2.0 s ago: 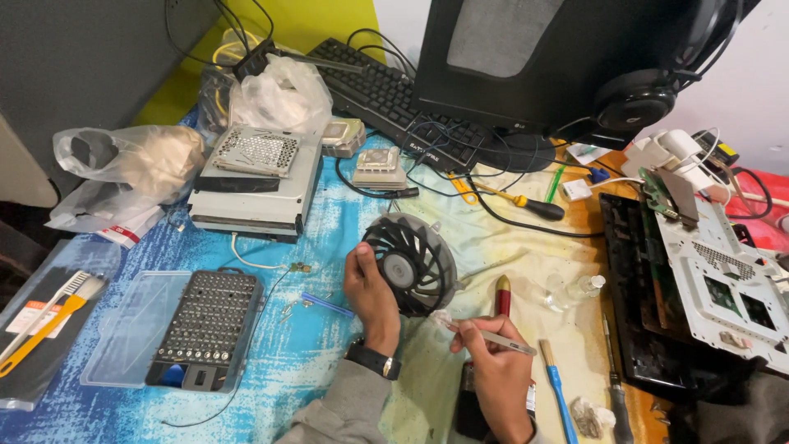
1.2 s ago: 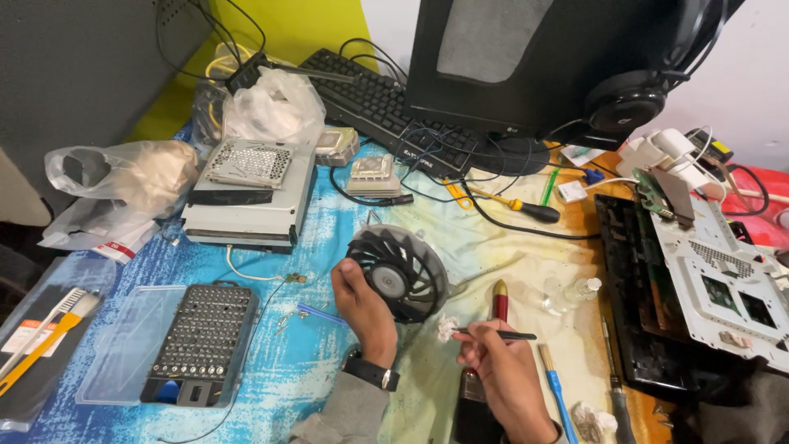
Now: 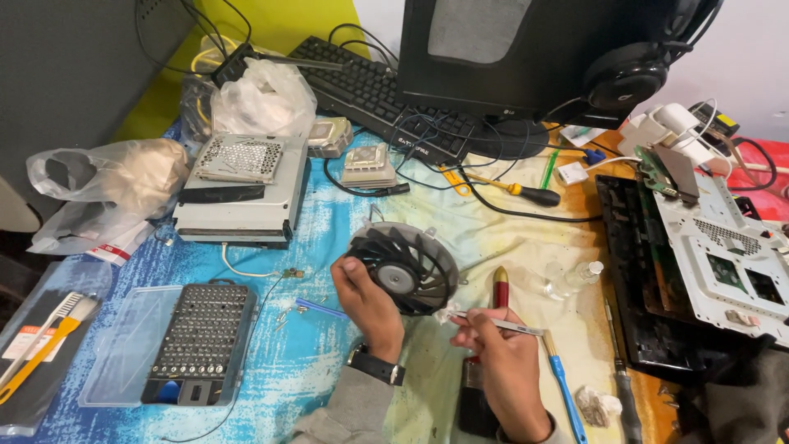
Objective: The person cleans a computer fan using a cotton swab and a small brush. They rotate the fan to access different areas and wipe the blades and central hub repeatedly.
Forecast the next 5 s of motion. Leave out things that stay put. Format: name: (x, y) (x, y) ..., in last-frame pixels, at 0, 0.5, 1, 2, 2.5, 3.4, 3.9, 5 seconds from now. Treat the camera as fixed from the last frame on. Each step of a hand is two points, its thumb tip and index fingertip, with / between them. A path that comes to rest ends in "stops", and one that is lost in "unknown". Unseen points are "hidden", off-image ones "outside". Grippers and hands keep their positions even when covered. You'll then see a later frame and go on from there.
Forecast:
black round computer fan: (403, 270) (404, 269) (408, 271) (413, 249) (448, 314) (459, 322) stops
metal tweezers: (498, 323) (489, 325) (486, 327) (525, 320) (529, 319) (516, 306) (511, 310) (515, 315)
small white cotton wad: (444, 314) (438, 318) (440, 320) (481, 290) (475, 294) (445, 279) (453, 276) (465, 288)
left hand: (348, 261)/(362, 263) (351, 261)/(365, 264) (353, 261)/(367, 266) (399, 254)/(362, 254) (437, 281)/(419, 268) (445, 287)/(432, 275) (447, 281)/(438, 270) (461, 292)/(463, 285)
right hand: (471, 312)/(470, 318) (463, 314)/(459, 323) (460, 314)/(453, 319) (508, 303)/(505, 304) (505, 302)/(503, 310) (498, 301)/(499, 290) (488, 305)/(494, 295) (491, 304)/(492, 298)

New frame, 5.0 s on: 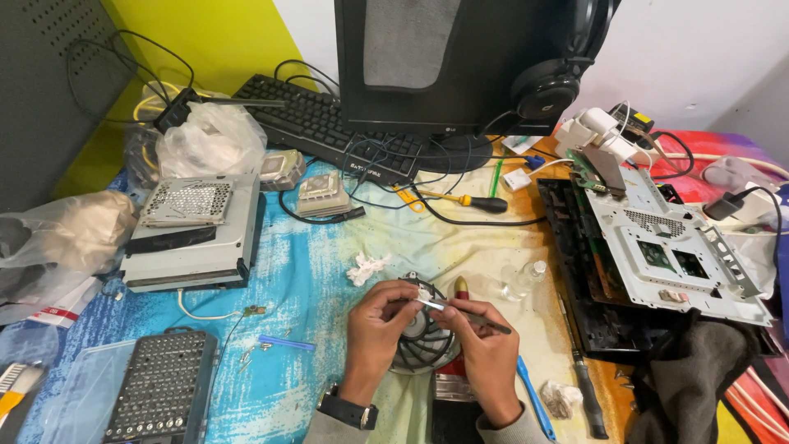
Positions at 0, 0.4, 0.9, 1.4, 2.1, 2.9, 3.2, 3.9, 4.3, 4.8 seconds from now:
black round computer fan: (420, 331) (420, 331) (420, 331) (420, 331) (420, 331) (413, 320) (398, 297) (383, 282) (382, 283) (383, 267)
metal tweezers: (470, 317) (475, 316) (477, 317) (472, 319) (475, 315) (495, 300) (499, 298) (471, 305) (466, 311) (473, 306)
small white cotton wad: (422, 297) (426, 299) (424, 299) (419, 296) (425, 299) (446, 289) (452, 280) (428, 290) (422, 300) (428, 287)
left hand: (418, 301)/(420, 295) (418, 301)/(420, 287) (416, 304)/(422, 293) (412, 304)/(410, 298) (424, 306)/(421, 295) (418, 316)/(389, 282) (401, 305)/(379, 273) (391, 299)/(360, 258) (376, 302)/(349, 262) (395, 296)/(371, 267)
right hand: (446, 309)/(449, 304) (453, 306)/(455, 298) (452, 311)/(451, 305) (446, 315)/(447, 307) (455, 308)/(450, 298) (477, 292)/(474, 289) (482, 290)/(481, 287) (453, 297)/(449, 290) (447, 301)/(439, 299) (457, 296)/(450, 290)

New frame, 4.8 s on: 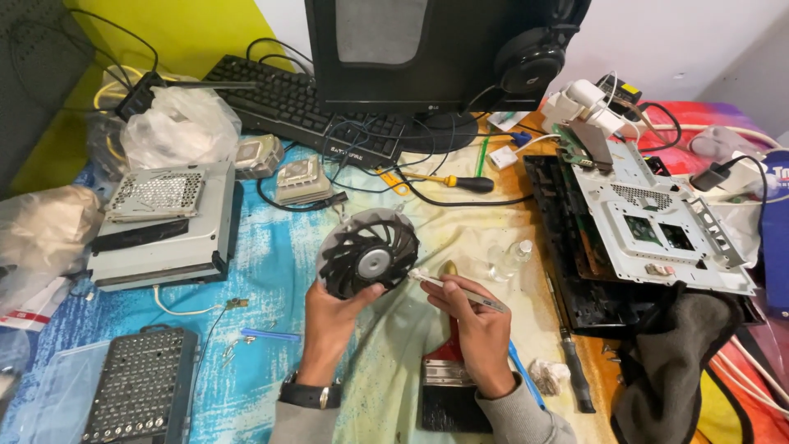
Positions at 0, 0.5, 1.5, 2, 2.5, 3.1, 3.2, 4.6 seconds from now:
black round computer fan: (369, 255) (385, 266) (393, 267) (391, 267) (395, 269) (390, 266) (392, 266) (413, 269)
small white cotton wad: (415, 274) (426, 270) (432, 269) (433, 271) (425, 276) (432, 273) (431, 273) hidden
left hand: (382, 285)/(357, 256) (391, 293)/(376, 263) (398, 293)/(381, 267) (396, 294)/(379, 268) (399, 294)/(384, 268) (394, 294)/(380, 266) (397, 295)/(380, 265) (407, 298)/(397, 270)

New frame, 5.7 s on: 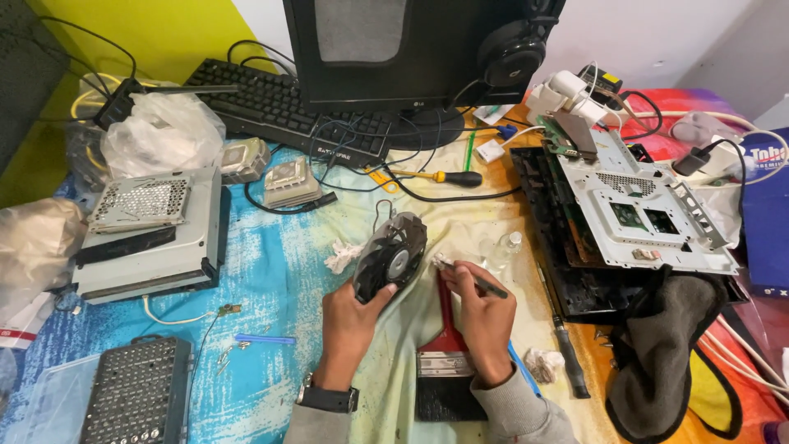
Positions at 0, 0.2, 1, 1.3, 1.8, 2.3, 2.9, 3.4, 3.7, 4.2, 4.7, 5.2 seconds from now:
black round computer fan: (391, 259) (390, 260) (379, 276) (377, 274) (380, 278) (380, 277) (377, 273) stops
metal tweezers: (477, 280) (476, 278) (478, 279) (480, 279) (466, 283) (461, 286) (462, 283) (468, 285) (478, 283) (479, 283) (475, 278) (464, 282)
small white cotton wad: (441, 260) (440, 257) (436, 281) (435, 284) hidden hidden (417, 290) (416, 296) (421, 289) (419, 287) stops
left hand: (392, 286)/(379, 298) (392, 287)/(382, 298) (364, 295)/(353, 266) (364, 295)/(352, 264) (368, 295)/(357, 265) (366, 295)/(356, 264) (363, 290)/(350, 257) (363, 291)/(350, 260) stops
right hand: (461, 269)/(452, 265) (461, 265)/(452, 263) (455, 276)/(461, 275) (459, 277)/(467, 275) (433, 284)/(440, 283) (432, 286)/(435, 286) (445, 284)/(447, 283) (452, 285)/(457, 284) (461, 284)/(467, 282) (455, 289)/(462, 274) (457, 282)/(458, 271) (442, 284)/(439, 274)

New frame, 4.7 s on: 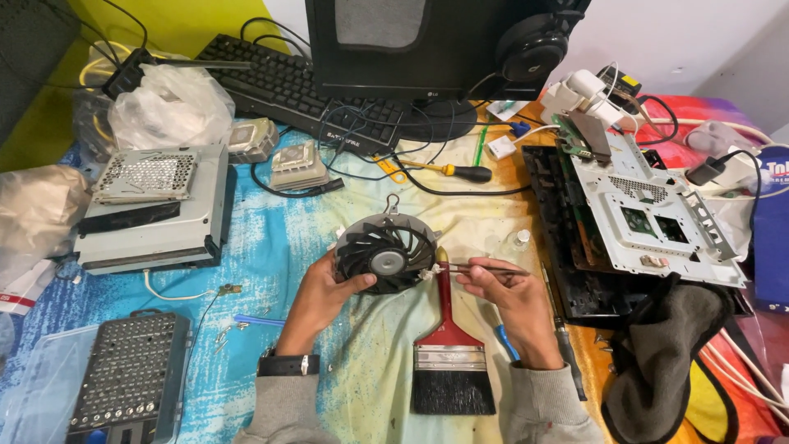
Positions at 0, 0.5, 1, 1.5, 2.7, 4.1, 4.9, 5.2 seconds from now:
black round computer fan: (386, 254) (386, 254) (384, 254) (385, 254) (361, 261) (359, 252) stops
metal tweezers: (487, 269) (476, 272) (509, 266) (487, 272) (492, 267) (464, 276) (462, 286) (458, 285)
small white cotton wad: (429, 271) (424, 274) (455, 266) (462, 272) (437, 265) (401, 267) (408, 273) (406, 271)
left hand: (374, 273)/(363, 247) (372, 272)/(364, 248) (371, 271)/(360, 242) (373, 274)/(358, 240) (351, 263)/(348, 255) (402, 275)/(397, 264) (404, 275)/(402, 271) (403, 272)/(400, 264)
right hand: (469, 271)/(470, 261) (454, 272)/(451, 263) (497, 260)/(489, 257) (465, 274)/(463, 260) (476, 261)/(460, 265) (451, 277)/(440, 262) (442, 287)/(429, 275) (437, 285)/(427, 276)

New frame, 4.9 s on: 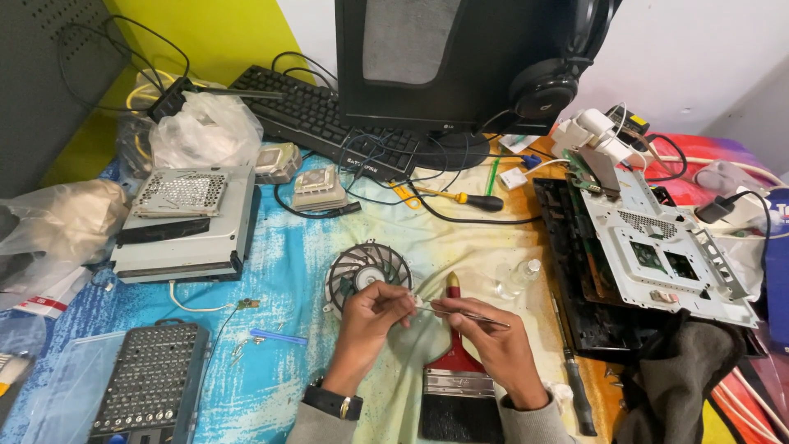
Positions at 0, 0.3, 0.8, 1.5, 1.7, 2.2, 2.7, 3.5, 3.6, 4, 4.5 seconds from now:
black round computer fan: (369, 279) (369, 279) (369, 284) (391, 285) (385, 281) (389, 286) (397, 279) (395, 274) (385, 271) (389, 260) (407, 266)
metal tweezers: (469, 317) (464, 315) (477, 298) (493, 293) (489, 298) (472, 306) (484, 301) (490, 307) (492, 305) (460, 321) (462, 323)
small white cotton wad: (415, 301) (414, 299) (432, 286) (448, 283) (446, 298) (427, 314) (445, 304) (420, 300) (417, 299) (420, 284) hidden
left hand: (412, 303)/(410, 299) (411, 299)/(408, 291) (360, 282)/(320, 278) (370, 283)/(354, 262) (361, 282)/(348, 260) (365, 296)/(361, 271) (378, 302)/(371, 267) (374, 301)/(368, 260) (366, 295)/(358, 263) (372, 290)/(361, 269) (387, 294)/(377, 269)
right hand: (449, 317)/(436, 304) (443, 314)/(434, 305) (463, 296)/(452, 287) (489, 289)/(474, 286) (481, 295)/(469, 293) (458, 300)/(448, 306) (479, 295)/(466, 296) (477, 299)/(464, 304) (484, 296)/(471, 302) (446, 319)/(446, 304) (443, 316)/(445, 299)

